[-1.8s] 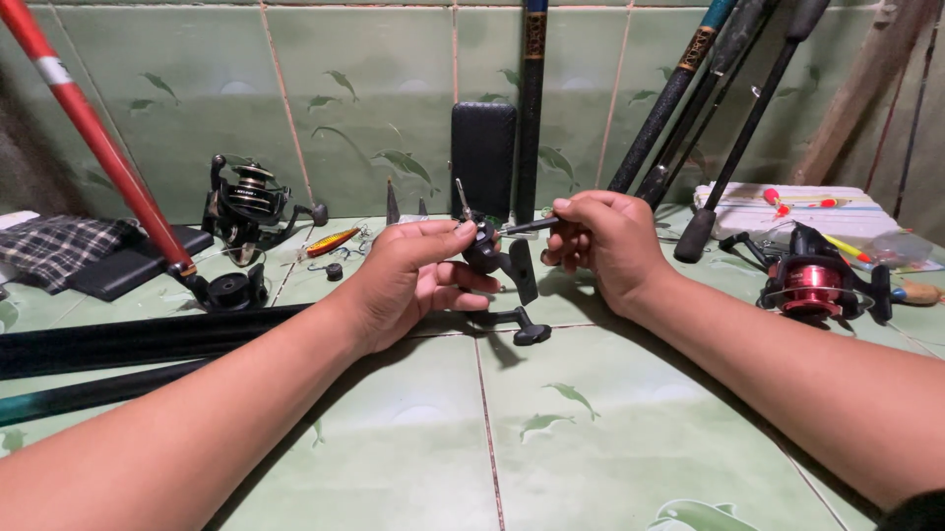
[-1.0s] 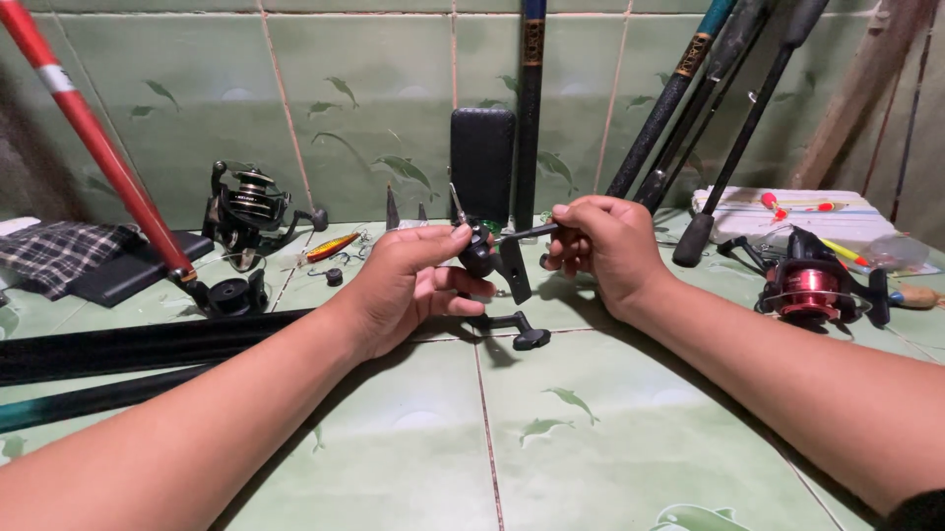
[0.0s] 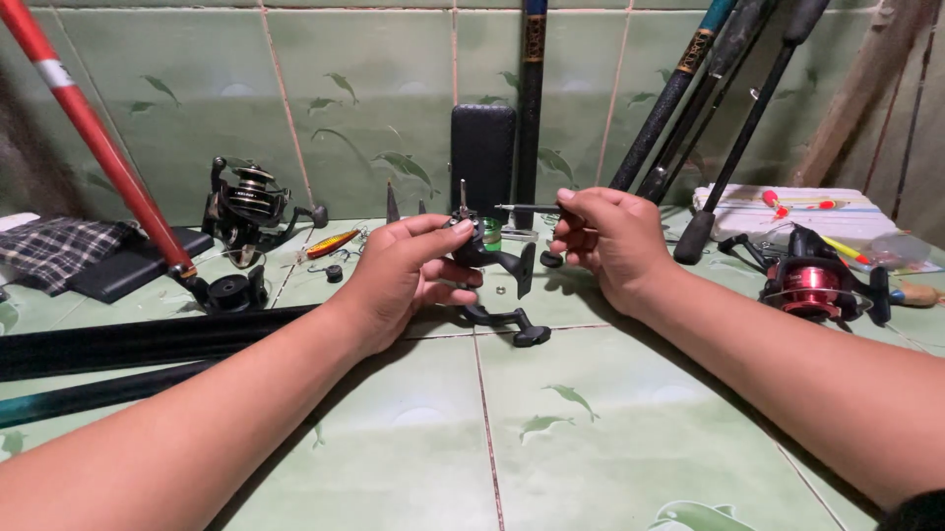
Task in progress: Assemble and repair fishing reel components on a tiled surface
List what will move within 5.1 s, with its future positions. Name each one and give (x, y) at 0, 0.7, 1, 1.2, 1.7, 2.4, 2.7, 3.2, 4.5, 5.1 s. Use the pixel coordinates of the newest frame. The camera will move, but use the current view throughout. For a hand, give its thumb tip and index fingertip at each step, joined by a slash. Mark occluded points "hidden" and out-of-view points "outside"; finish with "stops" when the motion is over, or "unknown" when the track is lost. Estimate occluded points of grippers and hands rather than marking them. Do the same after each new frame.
black spinning reel body with shaft: (471, 245) (453, 223) (444, 221) (444, 226) (443, 226) (436, 222) (438, 223) (438, 222) (447, 222) (446, 226)
black-handled screwdriver: (546, 208) (553, 188) (547, 197) (541, 203) (540, 207) (528, 213) (525, 216) stops
left hand: (466, 222)/(475, 231) (464, 226)/(450, 216) (459, 229)/(441, 209) (465, 233)/(445, 206) (464, 234)/(444, 206) (454, 234)/(436, 203) (455, 235)/(442, 203) (452, 234)/(443, 205) (455, 238)/(449, 205) (458, 240)/(449, 209)
right hand: (564, 195)/(565, 206) (560, 173)/(556, 184) (554, 183)/(551, 193) (547, 191)/(547, 198) (545, 197)/(543, 201) (526, 211)/(532, 203) (531, 197)/(535, 234) (524, 215)/(528, 245) (535, 205)/(542, 248) (525, 212)/(537, 235)

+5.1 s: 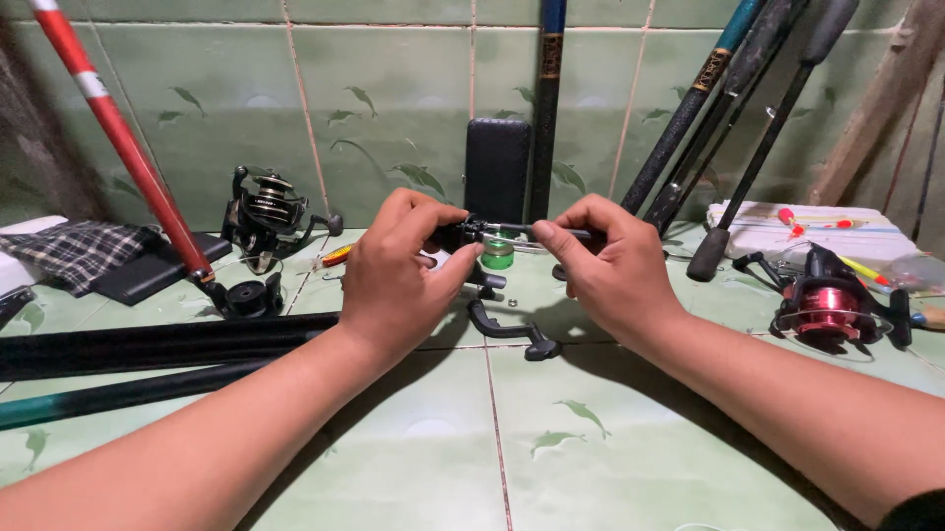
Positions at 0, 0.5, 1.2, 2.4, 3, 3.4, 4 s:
black spinning reel body with shaft: (459, 235) (459, 234) (457, 232) (452, 225) (439, 209) (446, 217) (476, 221)
black-handled screwdriver: (534, 230) (535, 233) (534, 235) (555, 202) (558, 253) (547, 279) hidden
left hand: (470, 249)/(462, 218) (472, 248)/(464, 217) (469, 243)/(461, 212) (466, 234)/(449, 209) (444, 203)/(430, 195) (454, 209)/(438, 209) (454, 226)/(471, 193)
right hand: (537, 222)/(548, 245) (552, 209)/(558, 263) (538, 228)/(551, 261) (560, 200)/(557, 219) (552, 260)/(543, 251) (536, 236)/(517, 215) (525, 238)/(511, 227)

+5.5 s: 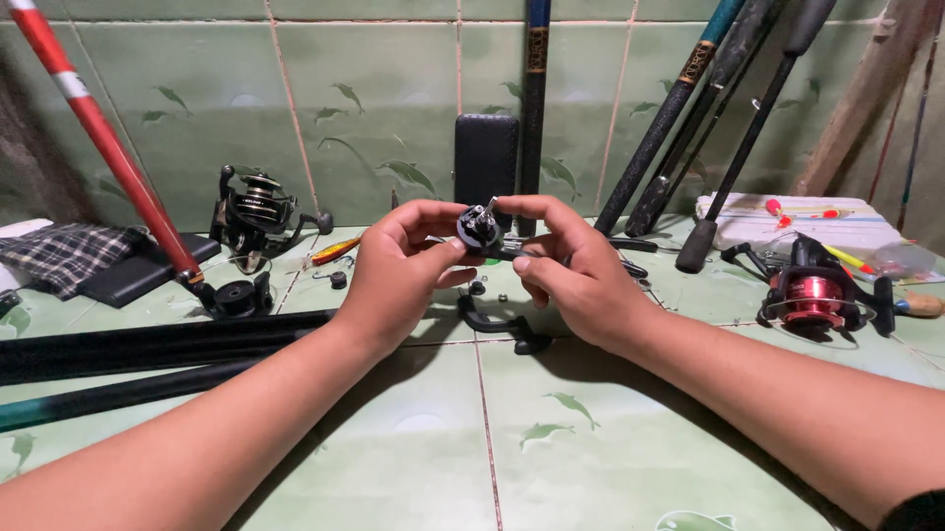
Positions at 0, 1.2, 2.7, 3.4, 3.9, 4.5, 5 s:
black spinning reel body with shaft: (478, 232) (479, 224) (469, 226) (426, 211) (449, 215) (447, 216) (434, 211)
left hand: (461, 243)/(467, 213) (479, 245)/(462, 215) (474, 234)/(453, 214) (422, 209)/(421, 202) (455, 225)/(450, 190) (453, 227)/(444, 195) (443, 217)/(425, 196)
right hand: (525, 267)/(495, 203) (518, 262)/(494, 200) (502, 268)/(494, 208) (599, 202)/(582, 191) (595, 195)/(574, 198) (595, 202)/(578, 202) (592, 204)/(575, 201)

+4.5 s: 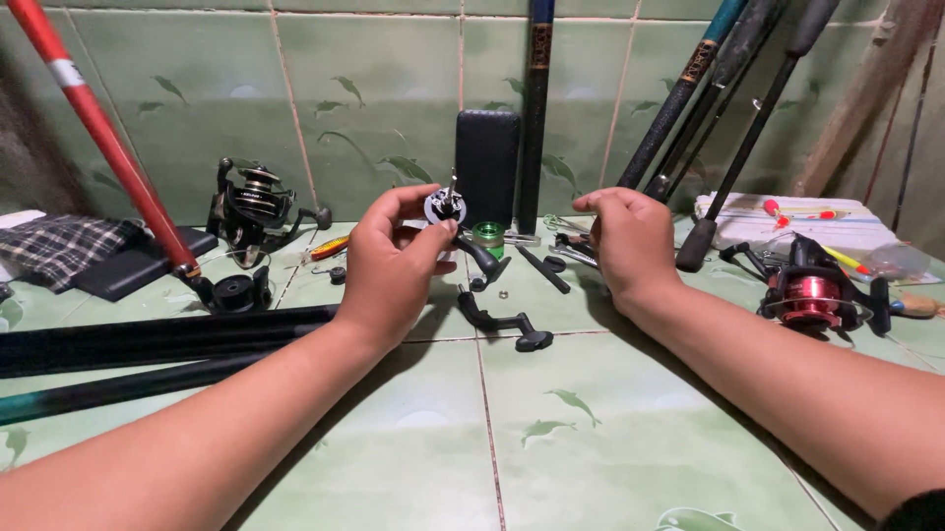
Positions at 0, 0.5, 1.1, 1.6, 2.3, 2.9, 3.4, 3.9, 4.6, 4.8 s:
black spinning reel body with shaft: (446, 214) (434, 209) (441, 217) (445, 223) (447, 227) (435, 220) (417, 208) (409, 201) stops
left hand: (453, 225)/(444, 193) (443, 215)/(424, 193) (453, 229)/(435, 203) (455, 231)/(439, 200) (457, 238)/(444, 209) (448, 225)/(433, 205) (423, 211)/(406, 193) stops
right hand: (595, 201)/(578, 200) (592, 202)/(574, 199) (595, 201)/(578, 200) (617, 192)/(607, 186) (584, 254)/(558, 247) (622, 192)/(609, 175) (550, 239)/(546, 205) (519, 276)/(483, 279) (543, 247)/(533, 231) (528, 260)/(525, 246)

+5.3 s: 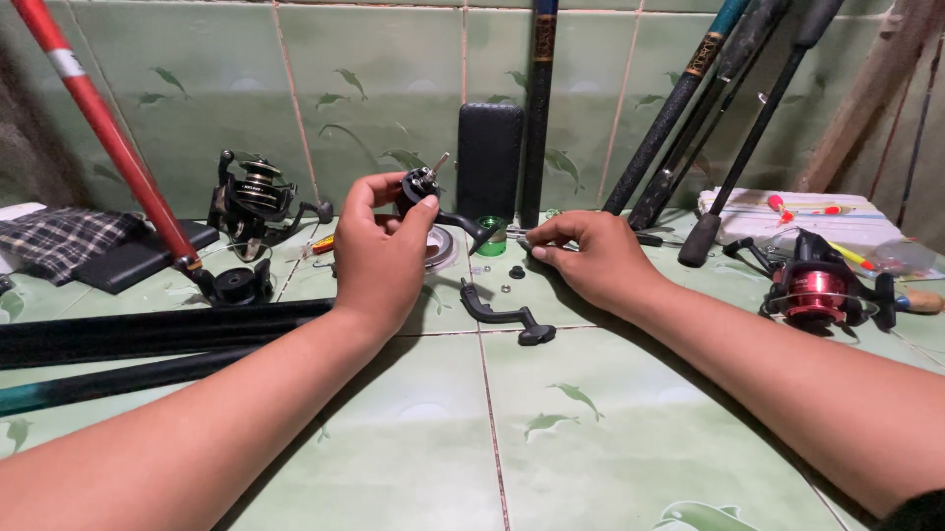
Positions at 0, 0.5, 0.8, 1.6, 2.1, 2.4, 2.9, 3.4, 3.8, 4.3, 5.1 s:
black-handled screwdriver: (530, 249) (530, 249) (530, 249) (547, 253) (549, 248) (561, 269) stops
right hand: (538, 256)/(529, 241) (568, 235)/(560, 219) (552, 269)/(543, 244) (559, 268)/(551, 254) (562, 250)/(557, 248) (638, 188)/(629, 183) (686, 145)/(681, 150) (657, 204)/(650, 199) (639, 259)/(623, 254) (638, 243)/(645, 247) (648, 233)/(652, 239)

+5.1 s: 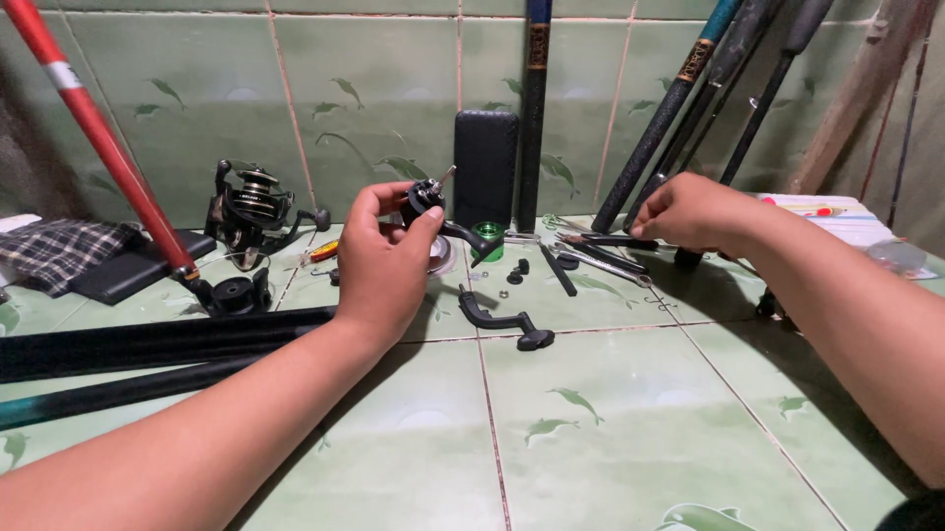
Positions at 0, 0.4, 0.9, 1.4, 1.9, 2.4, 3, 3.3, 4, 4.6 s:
black spinning reel body with shaft: (424, 201) (423, 201) (419, 202) (419, 202) (383, 190) (384, 191) (382, 192) (374, 190) (388, 197) (394, 199)
black reel crank handle: (506, 322) (506, 322) (506, 322) (506, 322) (506, 322) (498, 322) (530, 302) stops
left hand: (432, 211)/(416, 192) (429, 210)/(414, 192) (427, 210)/(415, 189) (422, 207)/(411, 187) (388, 195)/(367, 171) (391, 194)/(368, 173) (394, 196)/(366, 174) (386, 198)/(358, 174) (404, 201)/(377, 182) (414, 202)/(384, 186)
right hand: (642, 233)/(646, 238) (626, 256)/(625, 254) (599, 232)/(598, 232) (601, 225)/(593, 221) (588, 230)/(579, 226) (519, 330)/(518, 325) (543, 273)/(545, 274) (508, 247)/(504, 221) (545, 226)/(539, 218) (626, 190)/(612, 178)

